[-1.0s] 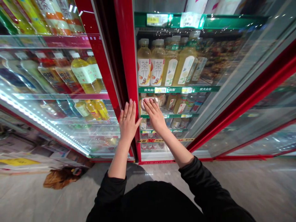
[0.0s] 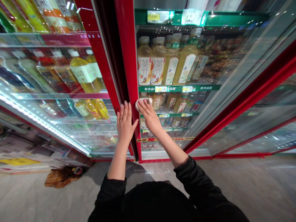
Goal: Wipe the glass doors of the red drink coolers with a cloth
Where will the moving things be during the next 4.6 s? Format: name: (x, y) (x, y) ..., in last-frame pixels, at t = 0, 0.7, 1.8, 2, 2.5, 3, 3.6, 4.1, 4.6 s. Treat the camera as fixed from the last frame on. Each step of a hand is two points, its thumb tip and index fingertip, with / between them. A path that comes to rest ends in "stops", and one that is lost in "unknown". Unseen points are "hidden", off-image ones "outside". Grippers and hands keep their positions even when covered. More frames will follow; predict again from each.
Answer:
small white wiping cloth: (142, 104) (142, 108) (137, 112) (135, 115) (136, 116) (139, 115) (151, 115) (156, 114) (156, 112)
left hand: (137, 118)/(129, 103) (137, 122)/(130, 110) (133, 112)/(136, 108) (133, 115)/(133, 111) (133, 115)/(134, 111) (136, 115)/(137, 111) (146, 114)/(150, 111) (152, 113)/(156, 110) (152, 110)/(153, 109)
right hand: (147, 114)/(137, 104) (145, 115)/(136, 109) (147, 116)/(143, 112) (156, 119)/(151, 111) (158, 120)/(157, 108) (162, 121)/(160, 109) (166, 123)/(164, 111) (165, 122)/(167, 110) (168, 121)/(176, 110)

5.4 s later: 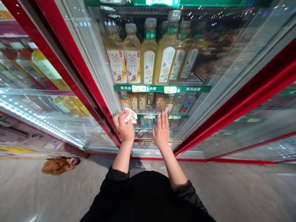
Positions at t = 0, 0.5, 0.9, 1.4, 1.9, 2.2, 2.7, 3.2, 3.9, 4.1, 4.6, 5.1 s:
small white wiping cloth: (131, 115) (135, 116) (133, 112) (142, 114) (153, 114) (168, 117) (173, 114) (183, 114) (203, 111) (201, 117) (198, 119) (201, 122)
left hand: (127, 114)/(129, 112) (132, 113)/(133, 111) (131, 111)/(131, 109) (140, 111)/(141, 110) (149, 112)/(151, 110) (163, 117)/(167, 113) (167, 115)/(173, 111) (179, 114)/(183, 112) (203, 111)/(205, 107) (203, 117)/(203, 114) (197, 120)/(203, 116) (200, 122)/(207, 120)
right hand: (155, 125)/(159, 114) (161, 125)/(166, 115) (164, 126)/(169, 116) (169, 127)/(174, 116) (177, 128)/(182, 115) (179, 128)/(182, 115) (182, 129)/(183, 115) (196, 127)/(205, 116) (202, 119)/(207, 109) (203, 120)/(207, 110) stops

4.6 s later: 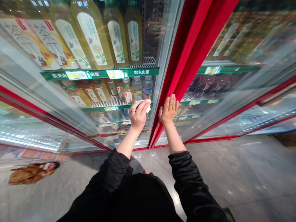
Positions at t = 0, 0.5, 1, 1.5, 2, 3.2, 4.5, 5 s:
small white wiping cloth: (147, 105) (153, 108) (148, 108) (144, 109) (132, 109) (95, 112) (86, 114) (80, 115)
left hand: (146, 106)/(151, 101) (152, 109)/(158, 106) (148, 109)/(153, 108) (145, 109)/(150, 106) (131, 110)/(135, 107) (96, 112)/(101, 109) (85, 115)/(91, 112) (78, 114)/(85, 111)
right hand: (161, 107)/(163, 96) (161, 106)/(163, 96) (159, 111)/(165, 98) (158, 118)/(164, 104) (142, 120)/(139, 105) (120, 116)/(119, 102) (104, 116)/(93, 103) (99, 117)/(87, 105)

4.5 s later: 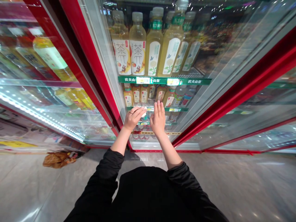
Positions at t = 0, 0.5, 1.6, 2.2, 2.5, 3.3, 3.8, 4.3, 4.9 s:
small white wiping cloth: (142, 112) (139, 112) (122, 112) (122, 112) (114, 111) (119, 108) (128, 109) (128, 114) (132, 112)
left hand: (142, 113)/(146, 111) (137, 112)/(142, 109) (122, 112)/(125, 109) (120, 111)/(122, 109) (112, 110)/(115, 107) (118, 107)/(120, 106) (127, 108)/(128, 108) (127, 112)/(127, 110) (128, 114)/(128, 109)
right hand: (154, 115)/(156, 103) (151, 116)/(152, 105) (139, 118)/(134, 105) (139, 119)/(134, 105) unknown

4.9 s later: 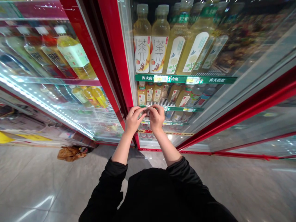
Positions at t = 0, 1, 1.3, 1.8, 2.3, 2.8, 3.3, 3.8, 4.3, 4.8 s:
small white wiping cloth: (148, 111) (151, 111) (157, 110) (161, 105) (167, 108) (173, 107) (164, 108) (166, 109) (171, 109) (178, 110)
left hand: (144, 113)/(144, 108) (142, 109)/(144, 99) (143, 109)/(145, 101) (144, 109)/(146, 100) (147, 110)/(148, 98) (150, 106)/(154, 94) (150, 108)/(154, 96) (155, 112)/(161, 101) (160, 113)/(167, 101) (164, 113)/(171, 101)
right hand: (151, 109)/(146, 108) (149, 116)/(144, 112) (157, 114)/(152, 109) (157, 110)/(153, 105) (161, 111)/(159, 105) (168, 111)/(165, 105) (162, 111)/(159, 105) (165, 112)/(161, 107) (171, 109)/(168, 105) (177, 111)/(175, 107)

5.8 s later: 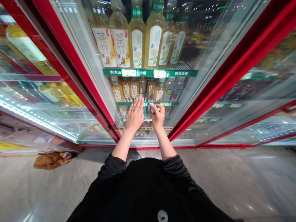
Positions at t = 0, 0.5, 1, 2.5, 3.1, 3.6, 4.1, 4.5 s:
small white wiping cloth: (153, 108) (158, 104) (157, 105) (169, 106) (179, 106) (184, 105) (185, 105) (192, 103)
left hand: (140, 111)/(143, 99) (147, 106)/(150, 92) (150, 107)/(156, 93) (160, 104)/(160, 89) (160, 104)/(160, 89) (166, 105)/(168, 91) (172, 106)/(178, 92) (171, 106)/(179, 92)
right hand: (152, 108)/(149, 104) (158, 105)/(155, 101) (156, 105)/(154, 103) (169, 106)/(166, 103) (178, 107)/(176, 103) (184, 106)/(182, 102) (187, 106)/(184, 102) (190, 104)/(188, 99)

